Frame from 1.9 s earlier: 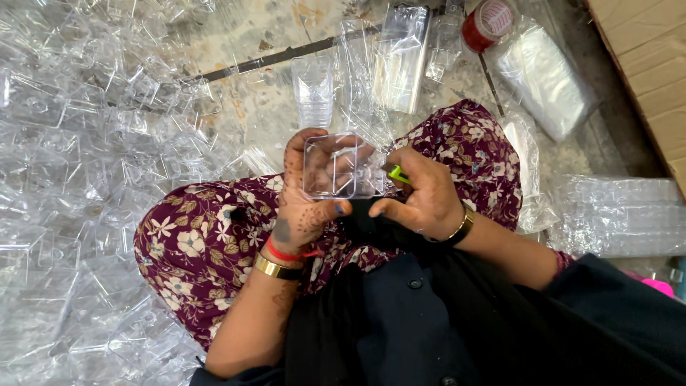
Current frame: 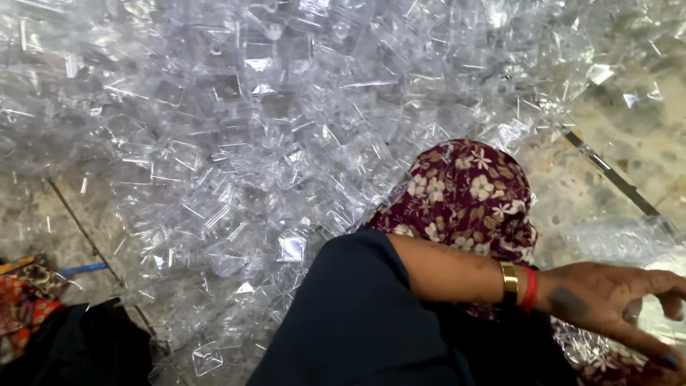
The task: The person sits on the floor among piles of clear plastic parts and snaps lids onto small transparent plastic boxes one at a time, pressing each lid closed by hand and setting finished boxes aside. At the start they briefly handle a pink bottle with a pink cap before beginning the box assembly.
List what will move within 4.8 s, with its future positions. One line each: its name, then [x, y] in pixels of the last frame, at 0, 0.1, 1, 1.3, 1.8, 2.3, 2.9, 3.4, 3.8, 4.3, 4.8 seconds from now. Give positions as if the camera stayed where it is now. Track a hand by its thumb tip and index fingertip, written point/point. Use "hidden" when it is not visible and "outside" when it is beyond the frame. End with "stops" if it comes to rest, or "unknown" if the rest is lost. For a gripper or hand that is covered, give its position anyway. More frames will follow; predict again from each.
green box cutter: hidden hidden [600, 382] [619, 375] [586, 370] [590, 371] [594, 372] [619, 385] outside [598, 369] [593, 371]
clear square plastic cup: hidden hidden [562, 325] [569, 337] [566, 329] [580, 322] [574, 330] [593, 351] [597, 361] [566, 334] [560, 320]
left hand: [650, 347]/outside [647, 350]/outside [551, 356]/[600, 302] [561, 365]/[608, 319] [574, 345]/[604, 305] [581, 332]/[603, 294] [553, 371]/[620, 313] [618, 331]/[625, 320] [598, 383]/[638, 326] [555, 369]/[595, 320] [556, 353]/[583, 294]

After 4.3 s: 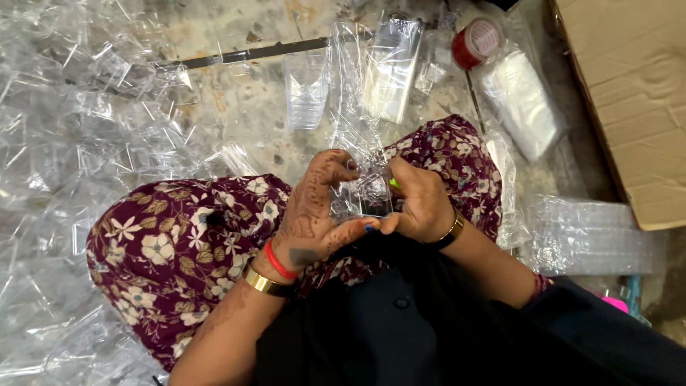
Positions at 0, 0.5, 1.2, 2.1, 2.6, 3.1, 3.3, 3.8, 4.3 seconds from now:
green box cutter: [393, 183] [393, 190] [392, 199] [412, 199] [391, 137] [372, 152] [366, 153] [369, 154] [369, 146]
clear square plastic cup: [361, 193] [354, 187] [354, 227] [346, 235] [280, 103] [299, 68] [302, 61] [303, 60] [308, 68]
left hand: [376, 231]/[353, 173] [368, 217]/[332, 167] [336, 180]/[364, 200] [341, 185]/[353, 223] [235, 93]/[240, 48] [322, 92]/[285, 86] [325, 93]/[289, 74] [308, 99]/[287, 40] [292, 98]/[281, 24]
right hand: [382, 230]/[392, 180] [369, 209]/[388, 202] [383, 256]/[387, 193] [372, 257]/[389, 219] [419, 99]/[391, 128] [389, 106]/[369, 132] [382, 107]/[361, 134] [383, 107]/[362, 132] [382, 98]/[361, 122]

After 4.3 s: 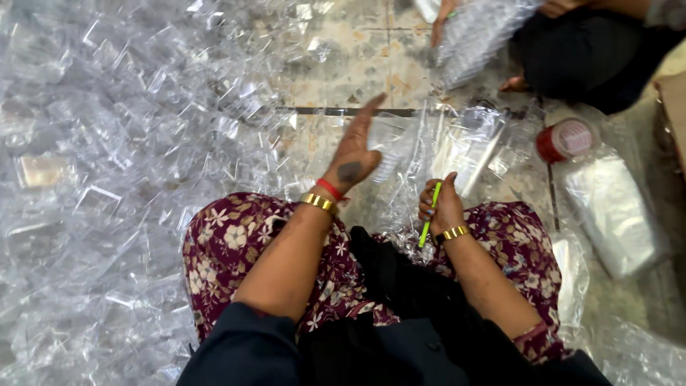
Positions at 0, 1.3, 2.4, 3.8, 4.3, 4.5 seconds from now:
green box cutter: [431, 210] [425, 203] [452, 259] [429, 265] [449, 267] [443, 263]
clear square plastic cup: hidden [258, 147] [401, 258] [392, 234] [399, 245] [377, 237]
left hand: [370, 153]/[378, 95] [269, 149]/[280, 140] [398, 298]/[397, 220] [397, 255]/[387, 201] [375, 238]/[386, 204] [352, 238]/[361, 196]
right hand: [454, 170]/[428, 186] [411, 203]/[407, 191] [450, 271]/[443, 258] [404, 259]/[421, 217] [427, 251]/[427, 226] [446, 244]/[430, 232]

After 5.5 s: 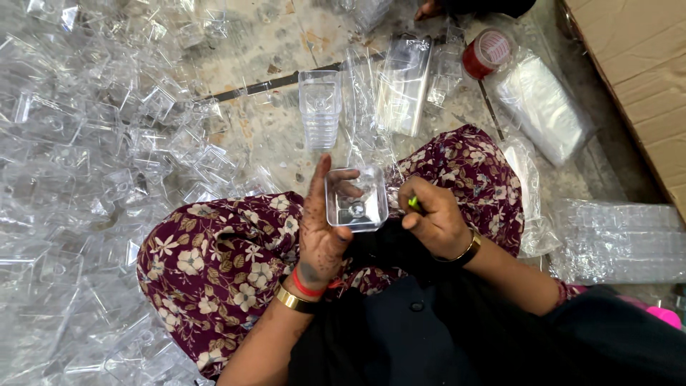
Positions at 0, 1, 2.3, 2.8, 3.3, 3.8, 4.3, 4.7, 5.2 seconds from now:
green box cutter: [414, 203] [395, 212] [386, 224] [383, 227] [389, 219] [382, 198] [372, 200] [380, 201] [430, 183]
clear square plastic cup: [356, 198] [370, 233] [312, 73] [316, 82] [320, 89] stops
clear square plastic cup: hidden hidden hidden hidden hidden hidden [7, 106] [252, 119] [385, 170]
left hand: [347, 234]/[330, 159] [346, 218]/[375, 198] [313, 109]/[289, 40] [312, 127]/[295, 64] [325, 124]/[307, 59] [87, 103]/[37, 90] [1, 111]/outside [240, 127]/[242, 98] [371, 206]/[359, 161]
right hand: [407, 223]/[408, 209] [399, 267]/[395, 218] [363, 192]/[365, 209] [350, 205]/[352, 215] [358, 199]/[362, 204] [360, 188]/[365, 191] [355, 194]/[355, 195] [362, 191]/[366, 196] [405, 197]/[413, 131]

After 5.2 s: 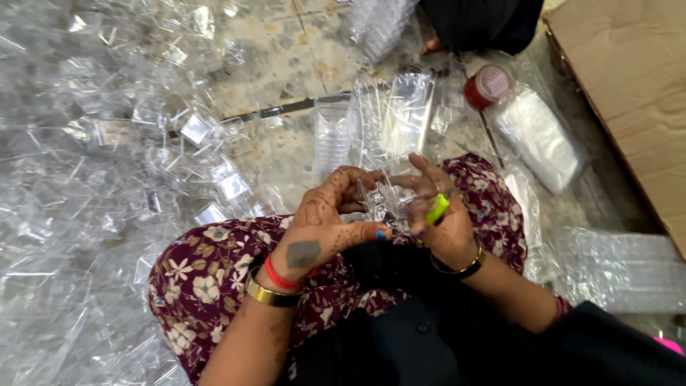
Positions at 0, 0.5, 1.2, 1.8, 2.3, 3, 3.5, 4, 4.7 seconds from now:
green box cutter: [437, 209] [446, 214] [435, 239] [446, 213] [429, 214] [428, 213] [422, 219] [413, 225] [424, 237]
clear square plastic cup: [394, 195] [401, 203] [394, 186] [369, 223] [396, 249] [401, 256] [400, 261] [390, 262] [384, 258]
left hand: [381, 230]/[369, 186] [385, 243]/[378, 197] [384, 222]/[369, 148] [380, 243]/[364, 161] [418, 292]/[382, 190] [419, 313]/[380, 210] [413, 321]/[382, 216] [398, 314]/[382, 214] [371, 309]/[375, 202]
right hand: [413, 222]/[420, 159] [415, 234]/[425, 167] [401, 218]/[426, 200] [465, 214]/[448, 185] [432, 218]/[422, 205] [427, 213]/[426, 203] [415, 230]/[418, 209] [414, 230]/[404, 215] [433, 244]/[412, 247]

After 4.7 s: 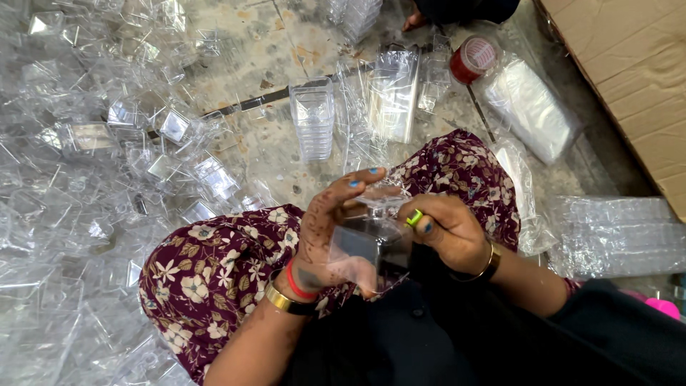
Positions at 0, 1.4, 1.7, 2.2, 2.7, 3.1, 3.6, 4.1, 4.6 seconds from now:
green box cutter: [414, 218] [419, 192] [418, 195] [424, 214] [421, 202] [415, 209] [453, 209] [451, 212] [448, 197]
clear square plastic cup: [372, 242] [379, 236] [381, 237] [378, 239] [380, 239] [383, 247] [381, 228] [407, 244] [425, 236]
left hand: [362, 294]/[360, 187] [385, 280]/[358, 186] [393, 282]/[362, 183] [390, 285]/[360, 186] [391, 284]/[363, 186] [393, 277]/[374, 192] [399, 268]/[382, 172] [385, 220]/[391, 203] [383, 227]/[391, 210]
right hand: [422, 225]/[402, 229] [424, 195]/[418, 185] [421, 199]/[417, 190] [431, 218]/[421, 202] [414, 201]/[418, 178] [420, 213]/[409, 207] [448, 219]/[433, 193] [418, 216]/[413, 212] [428, 217]/[417, 210]

